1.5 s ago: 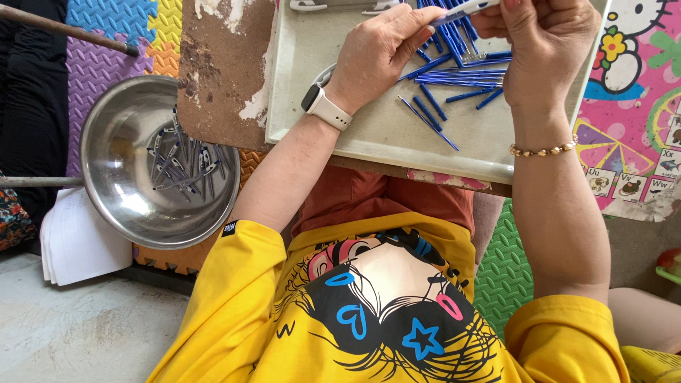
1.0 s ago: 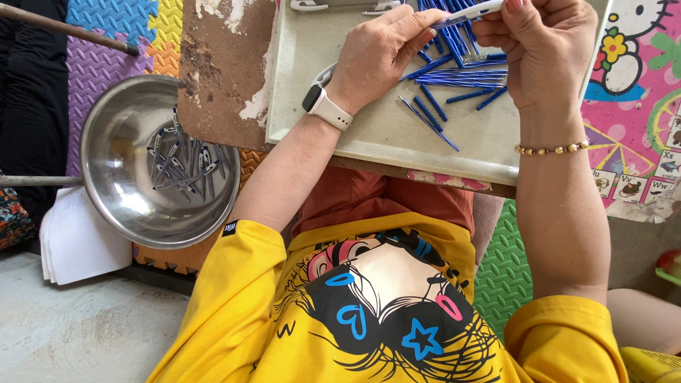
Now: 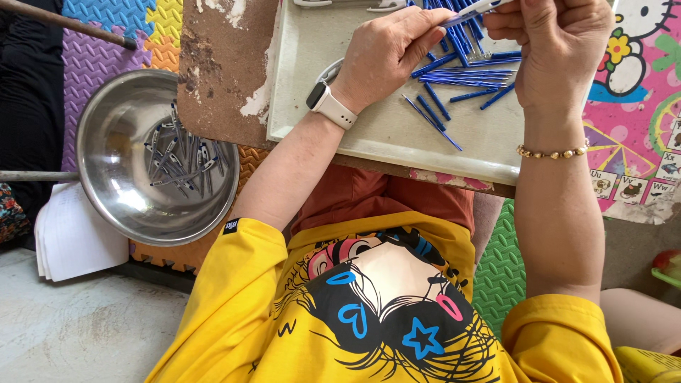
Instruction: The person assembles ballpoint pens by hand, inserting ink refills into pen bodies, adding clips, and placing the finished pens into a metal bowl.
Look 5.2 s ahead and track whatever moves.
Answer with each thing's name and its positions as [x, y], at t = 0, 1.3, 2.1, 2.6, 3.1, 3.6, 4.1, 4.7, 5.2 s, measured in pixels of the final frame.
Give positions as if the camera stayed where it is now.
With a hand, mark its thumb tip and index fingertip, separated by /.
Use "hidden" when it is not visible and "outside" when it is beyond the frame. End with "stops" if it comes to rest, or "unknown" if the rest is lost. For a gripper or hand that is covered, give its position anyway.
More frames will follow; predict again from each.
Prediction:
white pen barrel with clip: [470, 12] [474, 17] [146, 147] hidden hidden hidden hidden hidden hidden
white pen barrel with clip: [330, 71] [330, 71] [330, 71] [330, 71] [380, 69] outside [419, 18] [427, 23] [430, 31]
blue ink refill: hidden hidden hidden hidden hidden hidden [505, 48] [495, 50] [536, 38]
left hand: [442, 36]/[453, 12] [444, 39]/[456, 27] [145, 157]/[142, 151] [334, 90]/[315, 78] [349, 79]/[346, 68] outside [413, 32]/[428, 4] [421, 34]/[438, 5] [425, 41]/[437, 14]
right hand: outside outside [446, 34]/[445, 31] [498, 9]/[498, 10] [445, 38]/[433, 31] [482, 25]/[465, 23] [494, 50]/[496, 40] [486, 50]/[491, 43] [489, 35]/[495, 29]

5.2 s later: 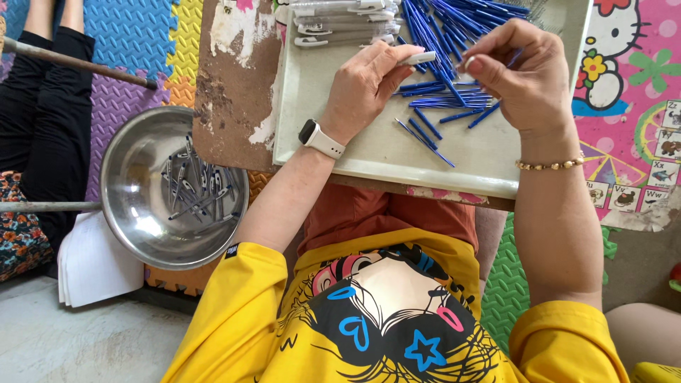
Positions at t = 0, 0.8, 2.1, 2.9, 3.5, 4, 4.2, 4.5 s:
white pen barrel with clip: [415, 60] [414, 56] [360, 20] [400, 48] [409, 58] [390, 56] [362, 103] [331, 153]
left hand: [411, 69]/[420, 45] [411, 69]/[419, 44] [363, 38]/[367, 13] [402, 60]/[408, 38] [409, 70]/[419, 47] [402, 62]/[409, 45] unknown
right hand: [466, 61]/[472, 56] [454, 43]/[455, 23] [571, 10]/[565, 10] [485, 76]/[494, 66] [472, 48]/[461, 35] [382, 138]/[387, 144] [354, 191]/[346, 190] [383, 161]/[390, 138]

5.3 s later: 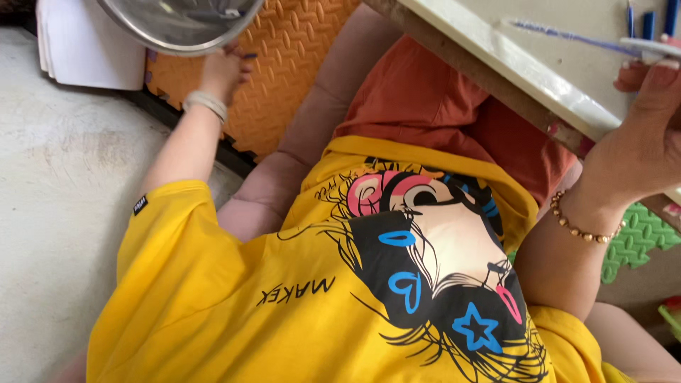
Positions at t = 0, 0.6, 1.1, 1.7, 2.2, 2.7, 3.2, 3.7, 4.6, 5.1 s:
white pen barrel with clip: [644, 49] [604, 36] outside outside outside outside outside outside outside outside
short blue pen plunger: [248, 56] hidden hidden outside outside outside outside outside hidden hidden
left hand: [243, 60]/[246, 49] [243, 72]/[242, 63] [254, 43]/[250, 36] outside outside outside outside outside outside outside
right hand: [674, 69]/[664, 44] [638, 34]/[670, 39] outside outside outside outside outside outside outside outside

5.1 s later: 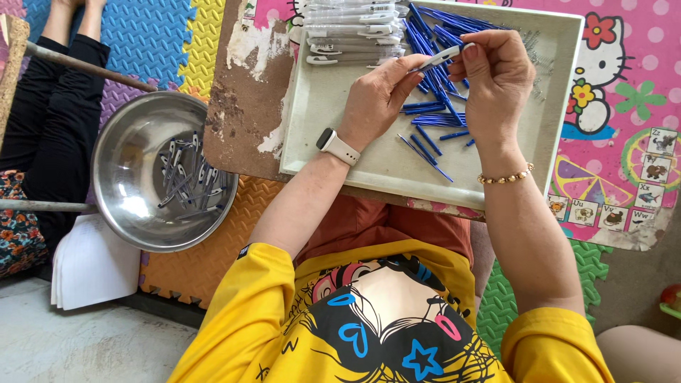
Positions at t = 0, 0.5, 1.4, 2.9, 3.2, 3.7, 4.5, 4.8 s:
white pen barrel with clip: hidden hidden hidden [412, 47] [417, 45] [424, 57] [425, 57] [409, 42]
left hand: [420, 78]/[428, 58] [409, 76]/[417, 60] [226, 87]/[221, 69] [410, 56]/[406, 46] [405, 57]/[419, 37] [415, 69]/[423, 49] [417, 74]/[424, 52] [403, 62]/[407, 36]
right hand: [469, 42]/[465, 43] [458, 49]/[458, 45] [463, 48]/[462, 50] [532, 33]/[534, 31] [488, 71]/[505, 76] [503, 52]/[514, 49] [448, 56]/[446, 37] [447, 69]/[450, 68]

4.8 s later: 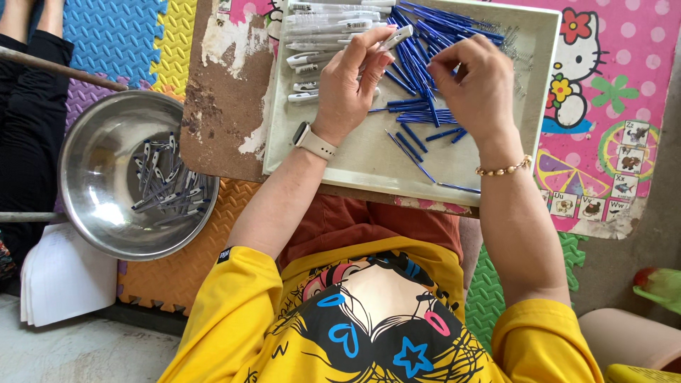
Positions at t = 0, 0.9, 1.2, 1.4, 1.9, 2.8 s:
white pen barrel with clip: [394, 39] [401, 45] [408, 53] [410, 50] [418, 62] [412, 53]
blue ink refill: hidden hidden [491, 29] [489, 28] [483, 15] hidden
left hand: [388, 59]/[391, 33] [394, 63]/[398, 39] [400, 70]/[406, 47] [400, 70]/[406, 48] [407, 76]/[414, 55] [400, 70]/[407, 49]
right hand: [432, 66]/[434, 65] [433, 57]/[438, 62] [456, 38]/[472, 36] [459, 37]/[469, 37] [446, 38]/outside [448, 57]/[446, 53]

